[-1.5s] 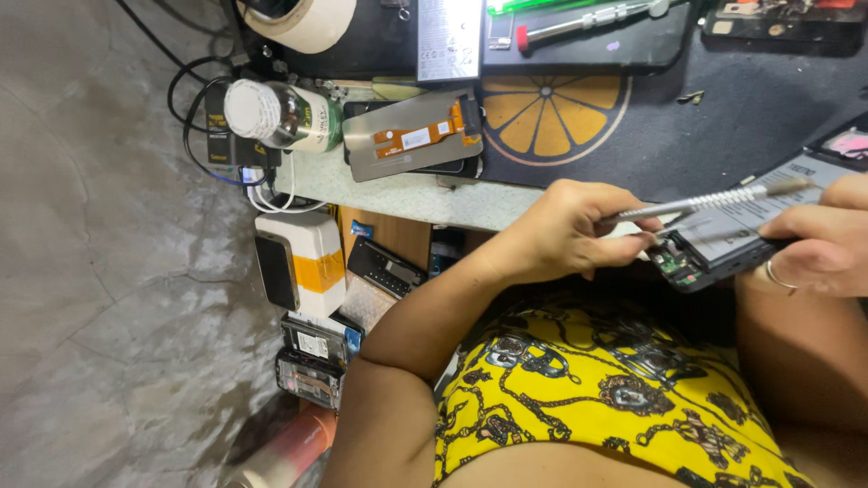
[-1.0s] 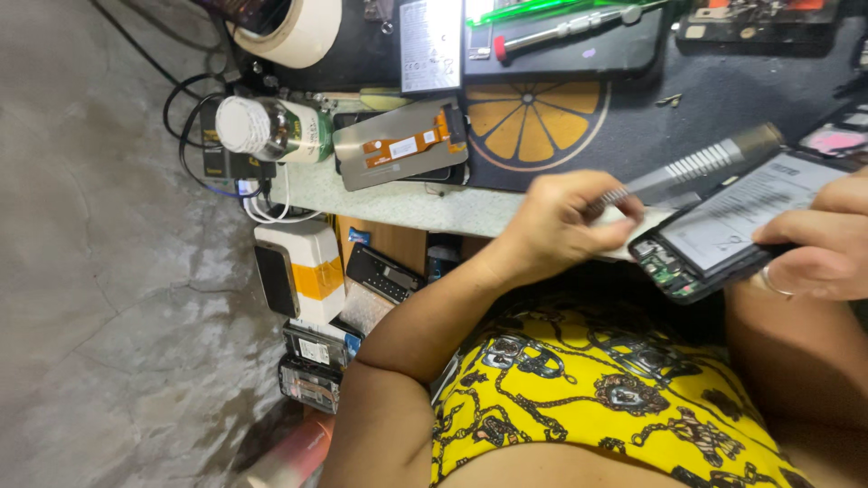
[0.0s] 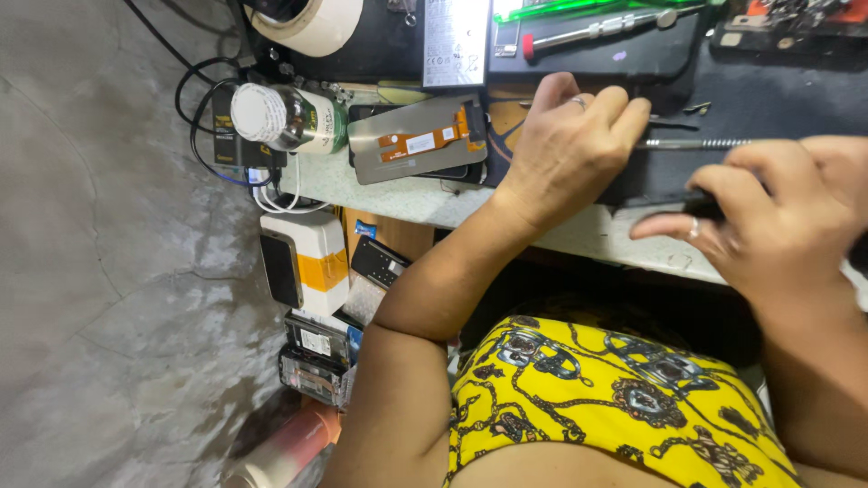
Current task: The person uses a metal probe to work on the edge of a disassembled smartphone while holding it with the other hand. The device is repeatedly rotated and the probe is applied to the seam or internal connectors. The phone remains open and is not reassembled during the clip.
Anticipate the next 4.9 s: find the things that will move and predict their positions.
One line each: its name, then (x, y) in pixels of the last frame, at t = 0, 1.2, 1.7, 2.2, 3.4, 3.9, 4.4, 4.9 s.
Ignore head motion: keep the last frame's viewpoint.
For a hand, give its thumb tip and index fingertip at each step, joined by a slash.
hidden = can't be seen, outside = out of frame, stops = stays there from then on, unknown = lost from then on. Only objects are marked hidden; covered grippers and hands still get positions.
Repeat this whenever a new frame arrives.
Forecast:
silver metal probe knife: (685, 144) (492, 152) (508, 151) (525, 150) (537, 212) (542, 221) (534, 176) (537, 204)
disassembled black smartphone: (708, 206) (696, 141) (697, 143) (698, 143) (695, 148) (704, 150) stops
left hand: (619, 124)/(625, 122) (545, 149)/(554, 127) (581, 134)/(579, 111) (599, 133)/(598, 114) (604, 151)/(603, 143) (609, 155)/(610, 149) (614, 153)/(612, 137) (612, 158)/(611, 148)
right hand: (651, 219)/(709, 184) (669, 148)/(683, 109) (667, 151)/(683, 113) (667, 154)/(683, 114) (677, 159)/(692, 142) stops

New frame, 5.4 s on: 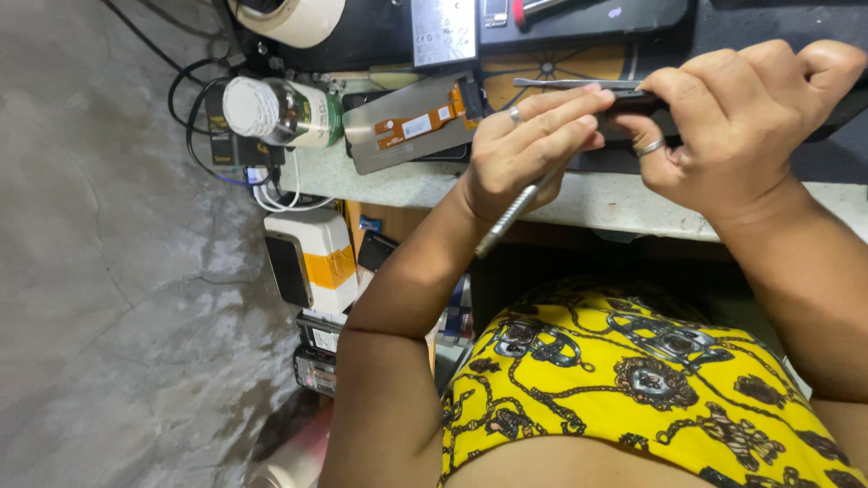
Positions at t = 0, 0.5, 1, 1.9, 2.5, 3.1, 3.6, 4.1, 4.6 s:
silver metal probe knife: (529, 194) (524, 168) (521, 152) (532, 182) (542, 208) (524, 134) (541, 213) (530, 202) (541, 189)
left hand: (594, 129)/(588, 119) (597, 120)/(593, 105) (601, 115)/(591, 97) (596, 127)/(598, 118) (611, 141)/(601, 128) (604, 124)/(601, 106) (599, 155)/(602, 143) (603, 149)/(596, 136) (610, 146)/(602, 130)

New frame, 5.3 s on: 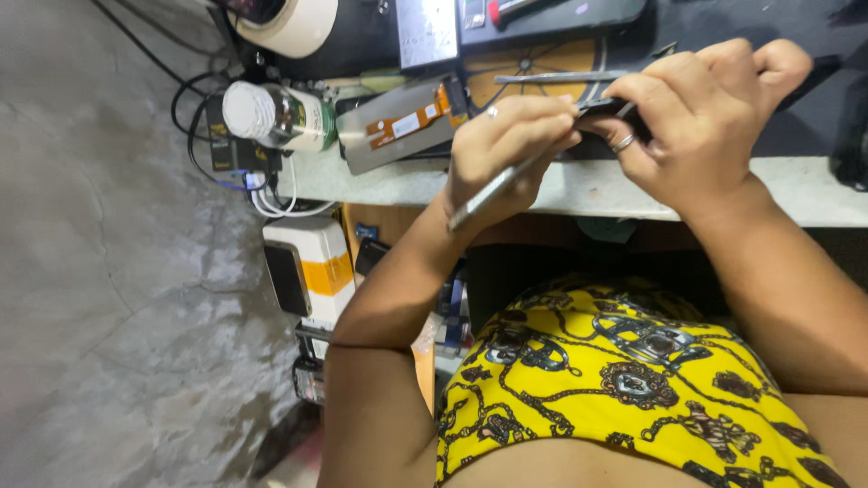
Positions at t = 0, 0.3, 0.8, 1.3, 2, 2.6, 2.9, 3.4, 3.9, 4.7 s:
silver metal probe knife: (507, 176) (513, 200) (496, 178) (493, 146) (501, 128) (520, 151) (524, 162) (528, 165) (525, 167) (545, 197)
disassembled black smartphone: (665, 113) (669, 111) (666, 104) (673, 105) (676, 101) (673, 103) (678, 96) (685, 92) (690, 88) (691, 89)
left hand: (578, 135)/(565, 119) (572, 136)/(564, 128) (560, 122)/(547, 110) (566, 110)/(556, 93) (572, 106)/(568, 88) (593, 107)/(580, 96) (600, 104)/(583, 93) (602, 107)/(591, 92) (599, 110)/(592, 97) (600, 115)/(597, 105)
right hand: (625, 126)/(635, 111) (621, 123)/(634, 106) (621, 121)/(642, 103) (626, 117)/(649, 98) (624, 113)/(650, 97) (624, 109)/(643, 100) (628, 107)/(643, 100) (635, 99)/(650, 83) (626, 110)/(664, 86) (644, 106)/(670, 96)

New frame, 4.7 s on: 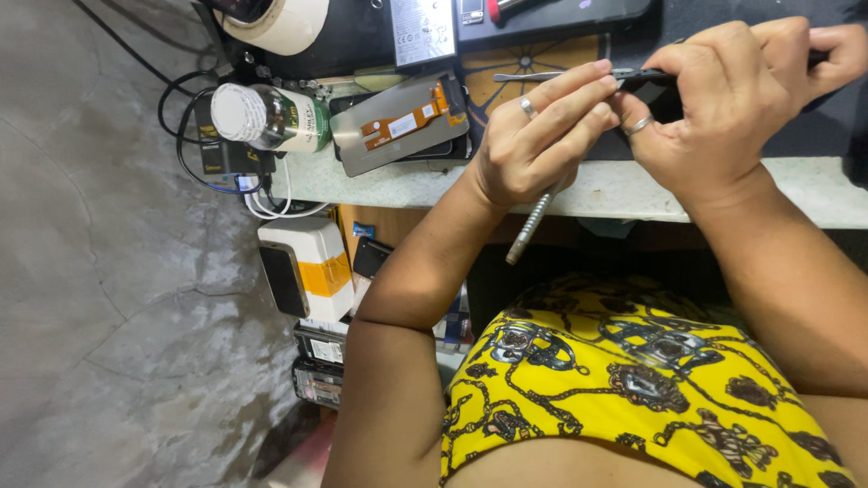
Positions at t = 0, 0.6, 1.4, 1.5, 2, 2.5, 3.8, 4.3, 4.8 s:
silver metal probe knife: (548, 195) (531, 118) (530, 160) (534, 172) (529, 177) (540, 192) (537, 194) (551, 163) (535, 141)
left hand: (603, 112)/(599, 102) (613, 97)/(597, 83) (609, 106)/(595, 96) (607, 112)/(596, 104) (604, 112)/(594, 102) (604, 113)/(598, 104) (606, 118)/(600, 111) (617, 111)/(607, 100) (615, 111)/(596, 100)
right hand: (646, 102)/(673, 91) (636, 113)/(668, 90) (646, 101)/(664, 93) (647, 100)/(662, 95) (652, 97)/(667, 92) (651, 94)/(659, 91) (657, 96)/(656, 95) (665, 97)/(656, 92) (657, 98)/(652, 91)

